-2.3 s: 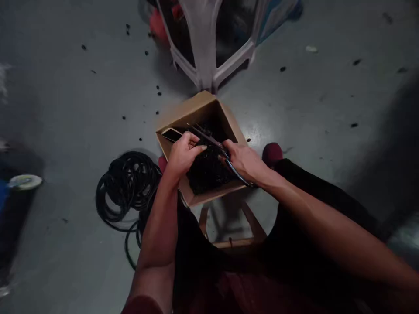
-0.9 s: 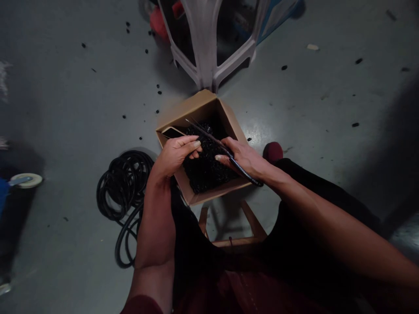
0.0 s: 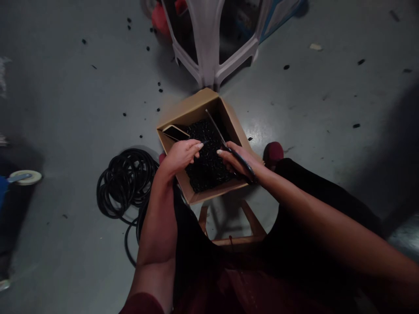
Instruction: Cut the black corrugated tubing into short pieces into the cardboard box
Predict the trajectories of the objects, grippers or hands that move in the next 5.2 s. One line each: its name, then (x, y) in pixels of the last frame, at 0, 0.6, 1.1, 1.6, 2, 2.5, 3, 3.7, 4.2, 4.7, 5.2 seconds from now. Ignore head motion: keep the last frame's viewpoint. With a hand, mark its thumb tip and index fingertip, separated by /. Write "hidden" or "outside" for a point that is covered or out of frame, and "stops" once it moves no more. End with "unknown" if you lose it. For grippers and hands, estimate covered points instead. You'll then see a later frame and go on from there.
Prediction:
large black-handled scissors: (226, 146) (238, 134) (237, 133) (224, 145) (222, 149) stops
black corrugated tubing: (202, 144) (218, 147) (206, 129) (203, 125) (204, 128) (205, 131) (205, 132) (206, 136) (205, 137) stops
left hand: (203, 145)/(203, 155) (219, 155)/(220, 145) (201, 137)/(205, 132) (199, 132)/(203, 127) (200, 134)/(203, 129) (202, 136)/(205, 131) (203, 137)/(207, 134) (204, 140)/(207, 139) (204, 142)/(207, 141) (206, 139)/(204, 153) (204, 143)/(204, 150)
right hand: (217, 153)/(222, 155) (223, 145)/(228, 136) (224, 141)/(227, 138) (213, 157)/(215, 150) (211, 162)/(213, 153) (211, 160)/(214, 152) (212, 160)/(214, 152) (211, 162)/(214, 153) (217, 159)/(219, 157) (220, 158)/(222, 153) (217, 161)/(219, 157)

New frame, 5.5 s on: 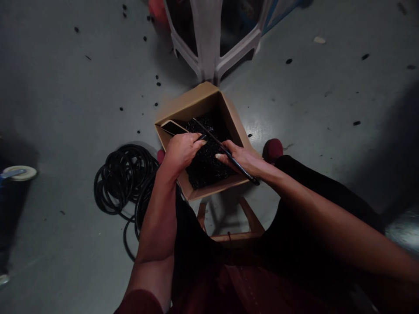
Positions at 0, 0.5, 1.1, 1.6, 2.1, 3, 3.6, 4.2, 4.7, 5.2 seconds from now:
large black-handled scissors: (223, 148) (223, 150) (219, 158) (227, 145) (238, 127) (252, 123) (243, 130) (228, 142) stops
black corrugated tubing: (203, 137) (201, 139) (199, 146) (203, 144) (217, 142) (225, 131) (213, 118) (209, 118) stops
left hand: (203, 141)/(204, 144) (200, 142)/(198, 147) (199, 150)/(195, 155) (204, 148)/(202, 152) (220, 150)/(221, 150) (218, 140)/(218, 137) (202, 128)/(205, 124) stops
right hand: (217, 157)/(220, 153) (219, 158)/(223, 155) (218, 164)/(221, 161) (219, 153)/(223, 152) (224, 140)/(229, 132) (235, 125)/(240, 121) (229, 139)/(232, 131) (216, 153)/(219, 145) stops

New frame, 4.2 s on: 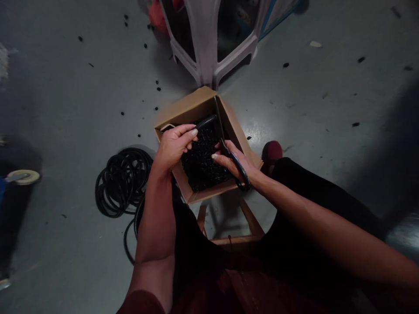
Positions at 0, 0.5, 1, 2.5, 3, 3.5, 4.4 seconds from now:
black corrugated tubing: (206, 123) (206, 124) (206, 125) (203, 134) (202, 135) stops
left hand: (198, 132)/(200, 128) (198, 132)/(200, 128) (199, 133)/(201, 129) (204, 136)/(206, 142) (204, 138)/(202, 147) (203, 138)/(201, 149) (202, 142)/(203, 139)

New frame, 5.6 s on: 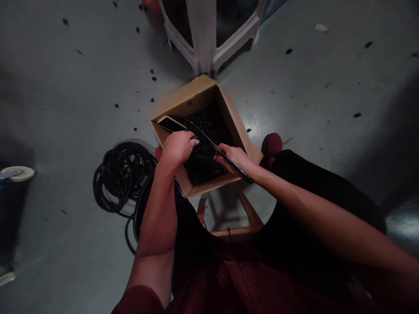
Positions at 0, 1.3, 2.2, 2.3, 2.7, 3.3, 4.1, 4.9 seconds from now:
large black-handled scissors: (219, 151) (241, 123) (223, 138) (223, 140) (222, 141) (222, 141) (223, 139) (219, 142)
black corrugated tubing: (196, 137) (217, 134) (200, 113) (201, 113) (203, 115) (205, 117) (206, 119) (200, 123)
left hand: (196, 140)/(196, 142) (208, 139)/(212, 134) (191, 121)/(196, 120) (191, 120)/(197, 120) (196, 122)/(199, 123) (198, 124)/(202, 125) (201, 125)/(204, 130) (201, 125)/(200, 135)
right hand: (217, 158)/(218, 158) (227, 131)/(232, 125) (210, 148)/(215, 144) (210, 149)/(214, 145) (210, 151)/(214, 145) (210, 150)/(213, 145) (212, 149)/(216, 141) (215, 151)/(216, 148)

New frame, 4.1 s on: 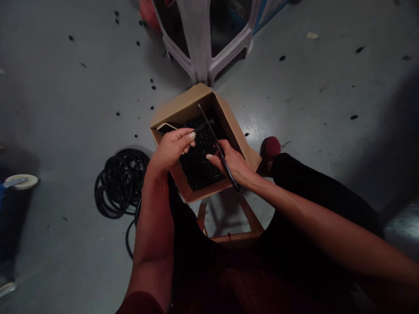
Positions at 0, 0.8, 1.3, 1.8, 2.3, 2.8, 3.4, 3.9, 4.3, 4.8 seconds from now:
large black-handled scissors: (219, 147) (215, 149) (216, 149) (217, 149) (216, 149) (217, 149) (218, 148) (217, 151) (217, 151) (230, 133)
black corrugated tubing: (202, 128) (196, 132) (198, 134) (197, 136) (197, 135) (196, 136) (197, 137) (197, 140) (197, 142) (215, 151)
right hand: (208, 157)/(213, 148) (211, 158)/(212, 155) (208, 158)/(211, 153) (208, 157)/(213, 155) (210, 157)/(214, 154) (209, 157)/(214, 154) (212, 156)/(217, 153) (213, 158)/(218, 156) (213, 158)/(219, 157) (217, 145)/(222, 139)

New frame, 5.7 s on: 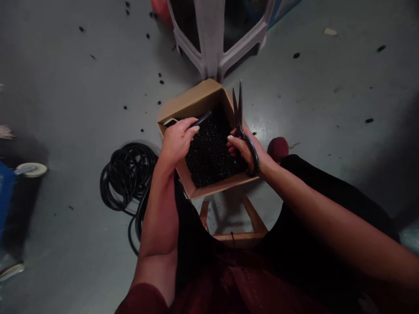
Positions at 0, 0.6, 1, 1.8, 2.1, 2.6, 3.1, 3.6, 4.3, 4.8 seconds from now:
large black-handled scissors: (241, 133) (226, 143) (226, 144) (226, 144) (227, 142) (226, 144) stops
black corrugated tubing: (203, 120) (204, 116) (207, 120) (210, 127) (209, 126) (208, 129) (207, 131) (207, 128) (206, 129) (204, 133)
left hand: (198, 128)/(202, 124) (197, 124)/(203, 122) (201, 126)/(206, 125) (205, 133)/(210, 137) (206, 132)/(209, 135) (207, 131)/(205, 142) (206, 135)/(206, 138) (207, 129)/(208, 140) (206, 131)/(206, 140) (205, 138)/(207, 134)
right hand: (228, 138)/(231, 136) (216, 153)/(218, 146) (215, 155)/(216, 148) (217, 153)/(219, 149) (219, 151)/(222, 150) (219, 153)/(223, 153) (216, 153)/(219, 150) stops

